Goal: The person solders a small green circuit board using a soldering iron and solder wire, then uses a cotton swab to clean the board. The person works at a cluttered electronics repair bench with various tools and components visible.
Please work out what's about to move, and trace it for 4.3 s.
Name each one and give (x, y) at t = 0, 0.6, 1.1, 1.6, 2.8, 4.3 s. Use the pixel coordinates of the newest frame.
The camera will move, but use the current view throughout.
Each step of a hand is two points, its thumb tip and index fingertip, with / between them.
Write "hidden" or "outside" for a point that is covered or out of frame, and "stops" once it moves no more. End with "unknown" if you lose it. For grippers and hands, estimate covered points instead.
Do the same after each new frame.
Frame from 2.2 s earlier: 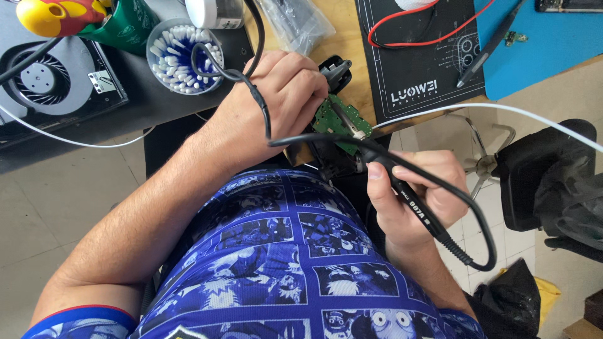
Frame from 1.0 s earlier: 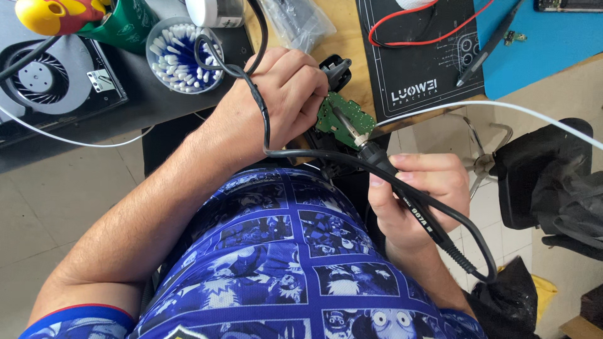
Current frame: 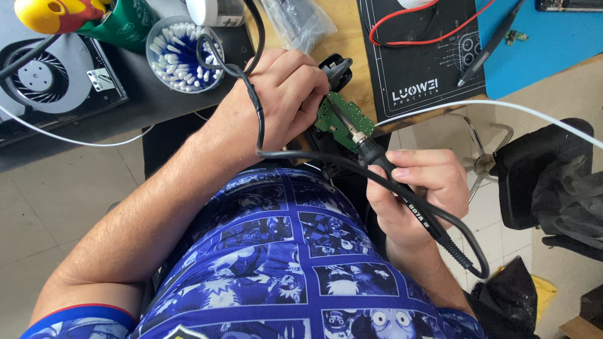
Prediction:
black soldering iron: (390, 174) (407, 182) (431, 187) (444, 197) (537, 61) outside
left hand: (317, 85)/(320, 91) (316, 84)/(321, 82) (316, 99)/(320, 83) (328, 138)/(329, 117) (245, 245)/(257, 164) outside
right hand: (372, 167)/(401, 178) (390, 183)/(423, 193) (413, 186)/(445, 198) (426, 188)/(456, 205) (444, 92)/(505, 96) outside

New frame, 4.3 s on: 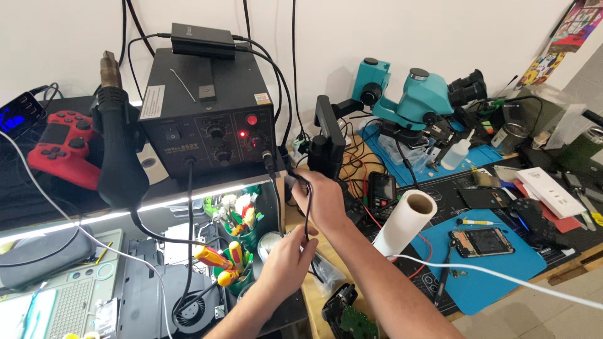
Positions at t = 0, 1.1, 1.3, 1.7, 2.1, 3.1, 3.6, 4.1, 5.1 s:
black soldering iron: (291, 168) (284, 156) (286, 159) (285, 155) (284, 155) (284, 155) (284, 155) (284, 155) hidden
black controller front shell: (340, 313) (340, 313) (340, 313) (340, 313) (340, 313) (340, 313) (340, 313) (340, 313) (347, 328)
left hand: (314, 241)/(315, 236) (304, 263)/(285, 223) (302, 256)/(286, 219) (303, 260)/(286, 222) (305, 266)/(287, 225) (297, 277)/(293, 245) (304, 296)/(301, 272) (309, 298)/(305, 277) outside/(334, 282)
right hand: (297, 183)/(291, 172) (274, 176)/(274, 168) (286, 179)/(291, 161) (293, 185)/(285, 172) (290, 176)/(284, 163) (297, 181)/(289, 164) (271, 165)/(254, 124) (278, 198)/(265, 157) outside/(396, 332)

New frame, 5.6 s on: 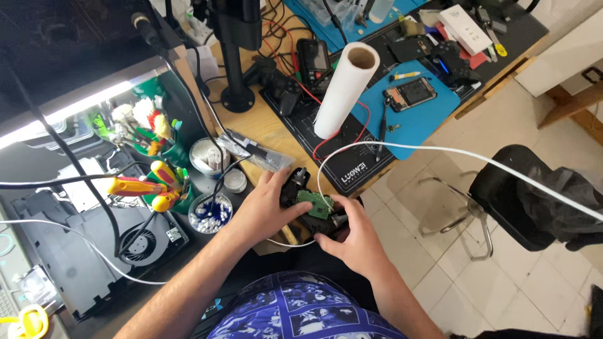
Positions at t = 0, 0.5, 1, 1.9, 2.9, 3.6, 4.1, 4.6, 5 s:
green circuit board: (314, 204) (280, 239) (231, 269) (142, 276) outside outside outside outside outside
black controller front shell: (309, 207) (275, 244) (222, 273) (125, 287) outside outside outside outside outside
white cable: (433, 148) (433, 148) (359, 180) (351, 255) outside outside stops
left hand: (312, 207)/(288, 170) (275, 234)/(262, 214) (225, 262)/(207, 235) (134, 276)/(123, 256) outside outside outside outside outside
right hand: (316, 236)/(334, 195) (294, 239)/(297, 211) (273, 240)/(275, 231) (313, 248)/(314, 231) outside outside outside outside outside

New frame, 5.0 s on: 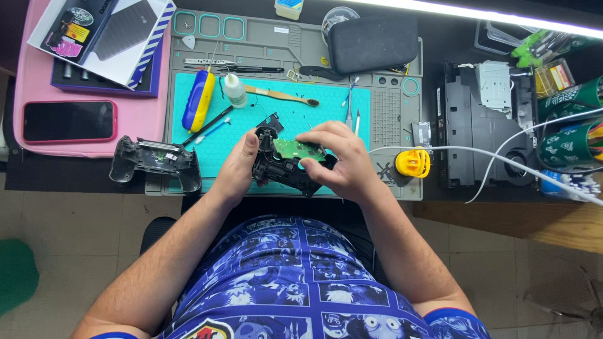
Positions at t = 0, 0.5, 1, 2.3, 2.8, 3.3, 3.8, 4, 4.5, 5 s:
green circuit board: (297, 150) (320, 120) (324, 120) (295, 137) (282, 145) (266, 176) (270, 160) (273, 151) (282, 160) (242, 142)
dark thumbstick cap: hidden (331, 136) (330, 136) (312, 145) (304, 150) (319, 157) (333, 164) hidden hidden hidden
dark thumbstick cap: hidden (306, 119) (309, 114) (280, 144) (286, 154) (273, 181) (277, 157) (285, 152) (303, 137) (320, 122)
left hand: (253, 132)/(278, 140) (277, 154)/(269, 150) (277, 172)/(251, 120) (289, 150)/(285, 116) (301, 166)/(293, 125) (288, 191)/(282, 174) (281, 164)/(278, 148) (286, 159)/(285, 133) (295, 171)/(298, 143) (222, 123)/(270, 115)
right hand: (301, 159)/(299, 138) (335, 109)/(325, 127) (333, 120)/(322, 124) (330, 144)/(317, 112) (297, 158)/(301, 139) (285, 195)/(284, 187) (338, 147)/(322, 156) (310, 164)/(303, 158) (296, 164)/(297, 177) (320, 127)/(329, 128)

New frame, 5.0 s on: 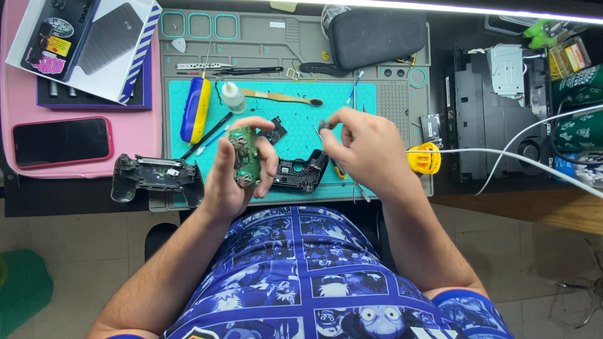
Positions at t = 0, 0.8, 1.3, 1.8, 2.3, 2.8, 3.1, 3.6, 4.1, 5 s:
green circuit board: (244, 156) (268, 159) (263, 156) (258, 161) (253, 166) (265, 145) (266, 127) (256, 125) (256, 138) (266, 166)
dark thumbstick cap: (324, 127) (295, 139) stops
bamboo toothbrush: (279, 97) (279, 97) (279, 97) (279, 97) (279, 97) (279, 97) (274, 96) (294, 89) (340, 131) (301, 160)
left hand: (222, 141)/(270, 124) (248, 130)/(294, 129) (252, 134)/(289, 126) (236, 148)/(261, 130) (242, 166)/(246, 143) (256, 152)/(253, 122) (260, 133)/(261, 104) (233, 119)/(246, 94) (234, 122)/(268, 94) (257, 138)/(291, 127)
right hand: (324, 132)/(333, 131) (324, 129)/(307, 125) (302, 139)/(299, 124) (296, 130)/(290, 121) (287, 117)/(284, 103) (295, 119)/(297, 110) (295, 104)/(296, 89) (324, 93)/(325, 92) (339, 131)/(327, 147) (304, 151)/(304, 153)

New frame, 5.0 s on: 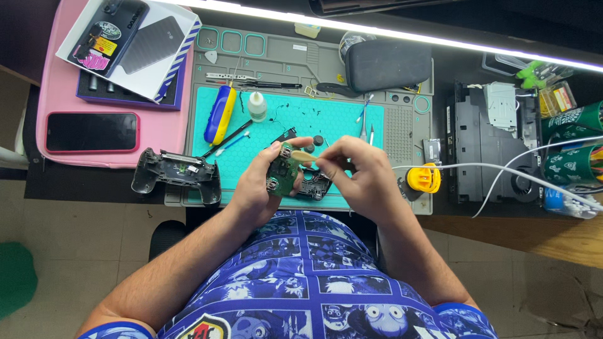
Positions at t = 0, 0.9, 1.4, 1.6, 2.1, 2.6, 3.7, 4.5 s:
green circuit board: (283, 170) (284, 177) (291, 185) (291, 186) (293, 184) (294, 184) (294, 183) (297, 203)
bamboo toothbrush: (325, 161) (342, 174) (371, 164) (372, 161) (369, 158) (363, 163) (364, 176) (379, 170)
left hand: (277, 144)/(308, 137) (280, 152)/(311, 149) (291, 156)/(319, 162) (292, 160)/(321, 163) (291, 158)/(322, 162) (290, 153)/(320, 158) (289, 153)/(315, 164) (308, 174)/(317, 193)
right hand: (321, 159)/(321, 160) (324, 163)/(330, 165) (338, 159)/(345, 159) (340, 156)/(346, 157) (340, 153)/(348, 156) (344, 158)/(350, 161) (337, 166)/(342, 173) (351, 173)/(363, 173)

